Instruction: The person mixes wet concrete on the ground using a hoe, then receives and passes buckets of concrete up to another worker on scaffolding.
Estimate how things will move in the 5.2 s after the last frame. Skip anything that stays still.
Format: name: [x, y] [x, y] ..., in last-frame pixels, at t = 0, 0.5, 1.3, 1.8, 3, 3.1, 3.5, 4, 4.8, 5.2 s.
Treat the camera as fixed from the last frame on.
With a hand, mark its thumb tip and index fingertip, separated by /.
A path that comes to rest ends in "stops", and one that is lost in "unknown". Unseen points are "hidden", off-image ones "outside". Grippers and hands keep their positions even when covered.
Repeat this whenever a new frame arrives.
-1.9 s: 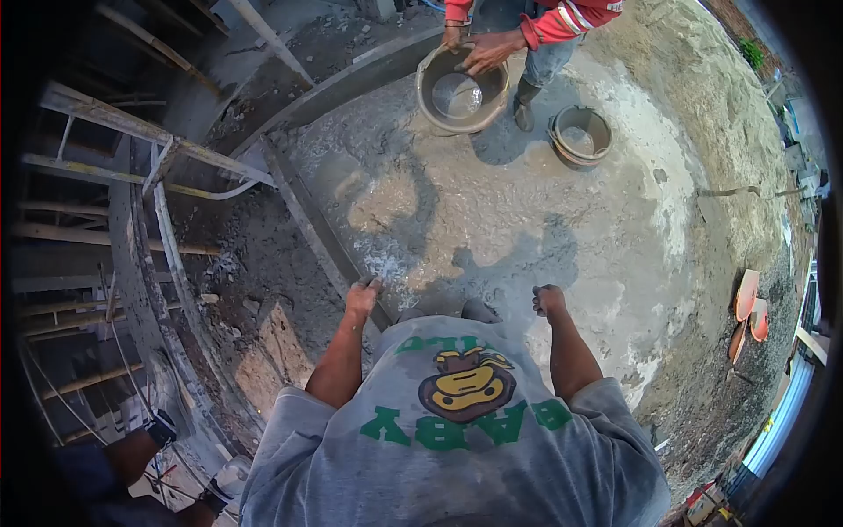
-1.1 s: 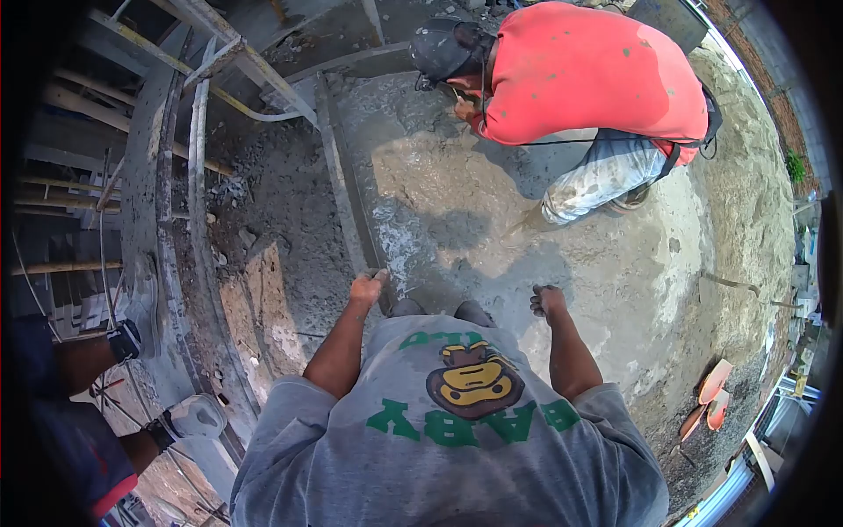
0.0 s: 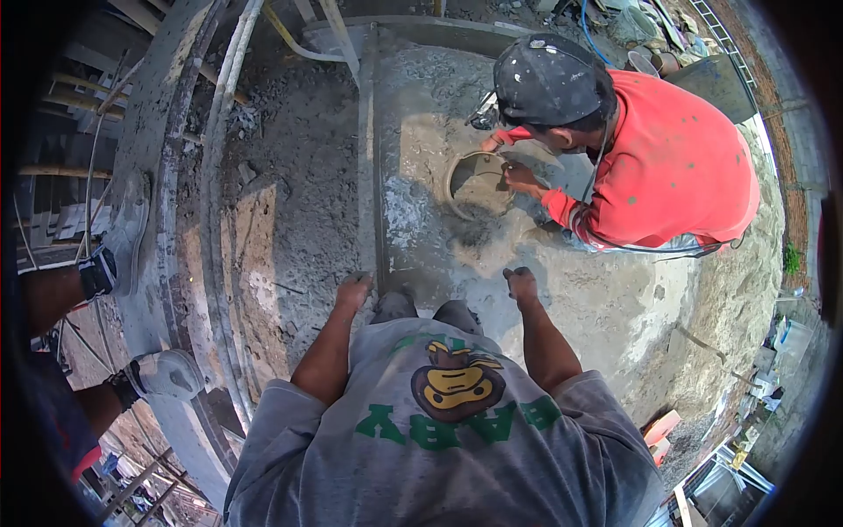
gray cement-coated bucket: [479, 186] [479, 186] [432, 248] [141, 69] hidden hidden hidden hidden hidden hidden
left hand: [367, 275]/[367, 277] [366, 272]/[363, 272] [377, 230]/[390, 241] [200, 142]/[229, 92] [411, 199]/[408, 200] [416, 209]/[412, 209] [381, 235]/[382, 237] [414, 241]/[412, 244] [427, 279]/[421, 282] [414, 270]/[414, 273]
right hand: [506, 271]/[515, 271] [513, 236]/[531, 236] [515, 182]/[533, 232] unknown

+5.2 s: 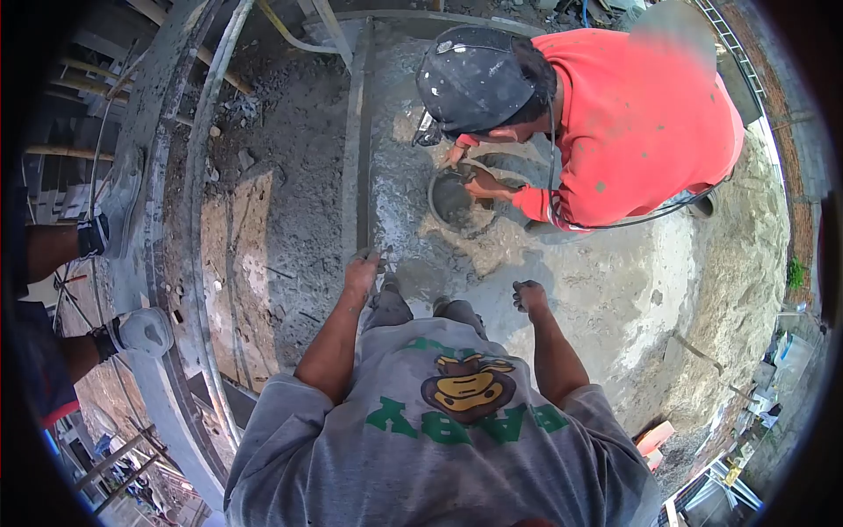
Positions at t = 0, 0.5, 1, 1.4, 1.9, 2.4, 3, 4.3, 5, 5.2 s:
gray cement-coated bucket: [464, 199] [464, 199] [500, 201] [487, 222] [376, 92] [145, 17] hidden hidden hidden hidden
left hand: [378, 248]/[381, 252] [352, 250]/[353, 252] [325, 230]/[331, 234] [328, 230]/[330, 234] [316, 163]/[347, 161] [146, 98]/[161, 62] [306, 179]/[311, 183] [396, 197]/[393, 196] stops
right hand: [514, 284]/[516, 289] [493, 246]/[508, 243] [524, 209]/[529, 193] [501, 206]/[507, 211] outside/[271, 31] unknown

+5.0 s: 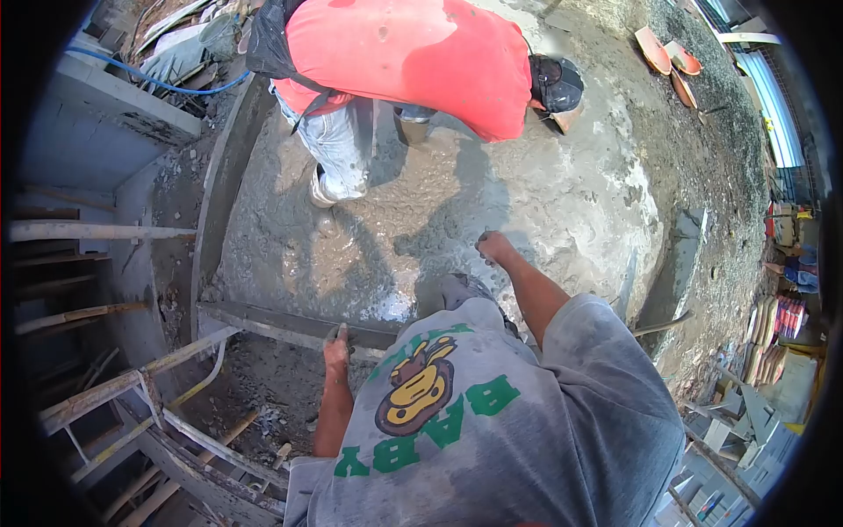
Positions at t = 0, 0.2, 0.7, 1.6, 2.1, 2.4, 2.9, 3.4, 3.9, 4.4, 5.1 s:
gray cement-coated bucket: [564, 117] [564, 117] [564, 117] [269, 325] [260, 522] outside hidden hidden hidden hidden hidden
left hand: [343, 324]/[345, 325] [341, 326]/[343, 326] [342, 345]/[346, 347] [344, 381]/[353, 378] [305, 453]/[287, 427] [295, 500]/[267, 484] [242, 508]/[224, 491] [270, 371]/[278, 356] [308, 282]/[312, 280] [330, 276]/[332, 275] [337, 285]/[341, 282]
right hand: [482, 246]/[482, 253] [480, 254]/[481, 260] [454, 255]/[457, 256] [297, 321]/[305, 316] outside outside unknown

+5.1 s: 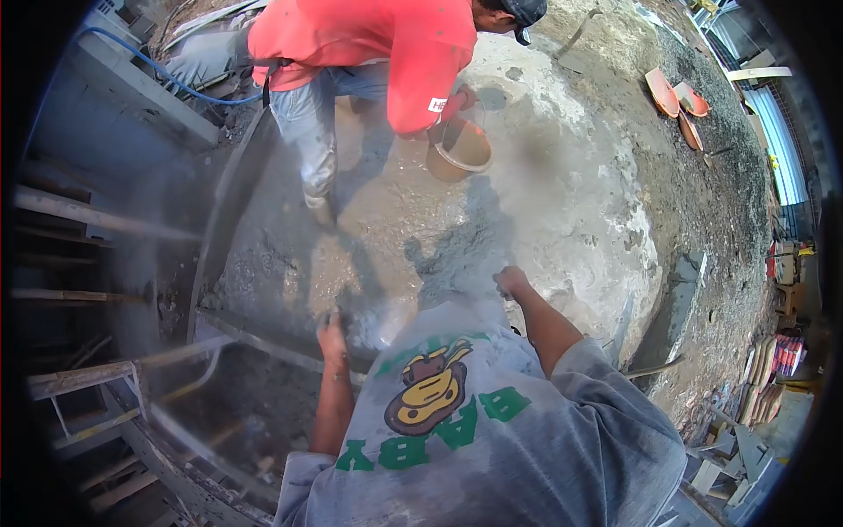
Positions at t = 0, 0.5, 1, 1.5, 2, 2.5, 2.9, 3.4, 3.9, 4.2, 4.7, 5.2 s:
orange cement-coated bucket with yellow handle: [458, 150] [458, 150] [458, 150] [458, 150] [458, 150] [314, 348] [225, 408] outside hidden hidden hidden hidden
left hand: [334, 310]/[338, 308] [353, 291]/[355, 290] [354, 313]/[356, 311] [348, 346]/[349, 345] [349, 379]/[351, 379] [317, 408]/[319, 381] [281, 450]/[267, 420] outside/[179, 516] [267, 430]/[270, 418] [291, 371]/[296, 363] [318, 351]/[320, 346] [316, 394]/[319, 389]
right hand: [496, 277]/[499, 286] [510, 285]/[513, 291] [498, 274]/[501, 279] [478, 272]/[481, 275] [389, 270]/[393, 249] [213, 442]/[250, 454] outside unknown

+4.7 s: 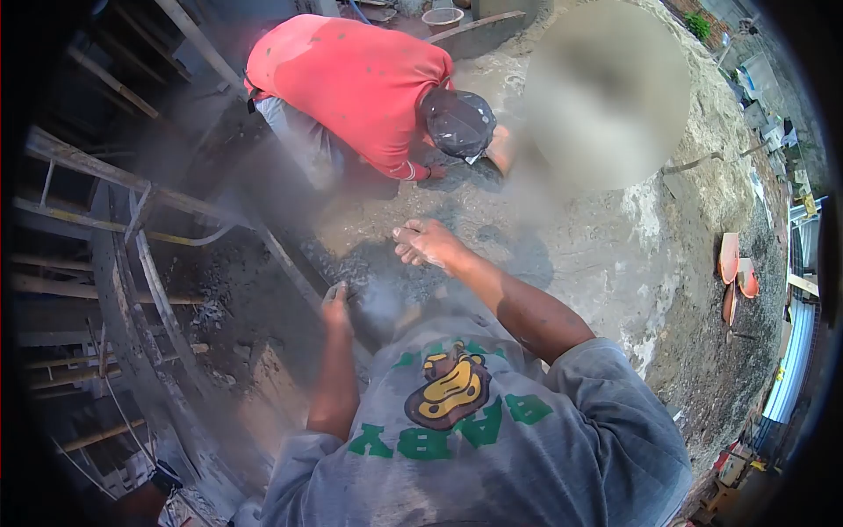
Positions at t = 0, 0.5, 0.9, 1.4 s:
orange cement-coated bucket with yellow handle: [491, 152] [491, 152] [304, 224] [245, 230]
left hand: [340, 285]/[343, 282] [311, 321]/[315, 318] [307, 326]/[318, 327] [274, 266]/[301, 230]
right hand: [395, 231]/[398, 241] [354, 251]/[357, 260] [337, 219]/[364, 200] [84, 230]/[115, 255]

